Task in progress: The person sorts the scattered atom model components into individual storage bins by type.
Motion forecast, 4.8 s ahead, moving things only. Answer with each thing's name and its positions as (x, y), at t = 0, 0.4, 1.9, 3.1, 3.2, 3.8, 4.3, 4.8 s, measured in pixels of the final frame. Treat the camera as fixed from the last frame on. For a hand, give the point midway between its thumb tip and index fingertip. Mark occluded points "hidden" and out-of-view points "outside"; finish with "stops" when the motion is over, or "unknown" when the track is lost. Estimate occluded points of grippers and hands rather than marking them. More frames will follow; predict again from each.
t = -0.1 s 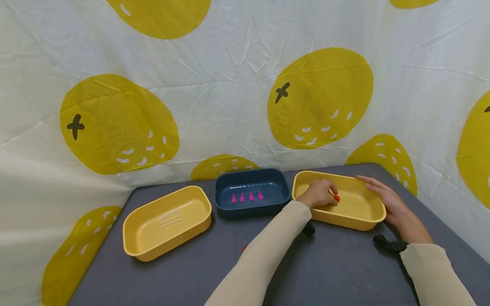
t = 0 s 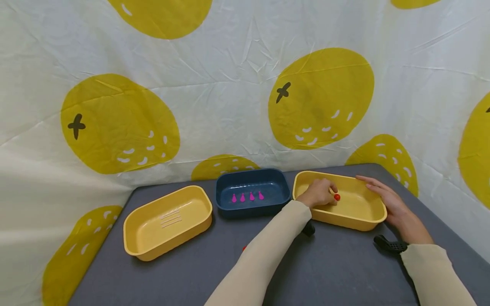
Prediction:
small red atom ball: (337, 197) (357, 206) stops
left hand: (344, 199) (343, 194) (337, 191) (274, 215) (268, 219) (252, 235) (252, 243) (253, 251)

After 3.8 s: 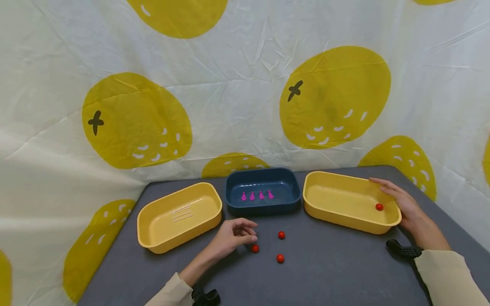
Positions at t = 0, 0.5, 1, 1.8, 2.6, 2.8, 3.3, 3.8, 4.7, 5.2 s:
small red atom ball: (255, 248) (255, 248) (256, 248) (256, 248) (258, 246) (257, 245) (257, 241) (262, 240) (284, 219) (297, 202)
left hand: (261, 233) (261, 241) (262, 249) (263, 250) (263, 248) (264, 247) (264, 242) (269, 240) (291, 220) (305, 204)

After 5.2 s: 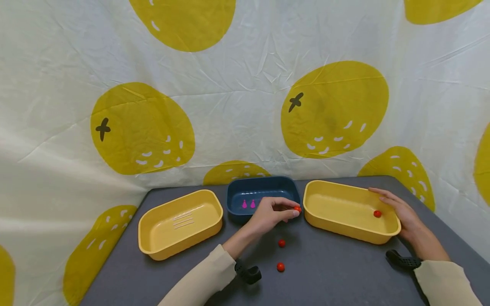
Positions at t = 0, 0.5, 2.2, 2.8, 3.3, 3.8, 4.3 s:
small red atom ball: (297, 209) (306, 200) (337, 199) (340, 199) (344, 199) (349, 202) (343, 203)
left hand: (305, 211) (314, 202) (346, 201) (348, 201) (351, 201) (357, 204) (349, 206)

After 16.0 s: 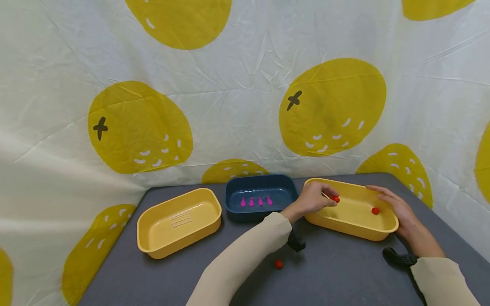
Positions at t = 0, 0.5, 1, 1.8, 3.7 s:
small red atom ball: (337, 199) (339, 199) (343, 200) (342, 208) (348, 211)
left hand: (344, 202) (346, 202) (350, 203) (348, 211) (354, 209)

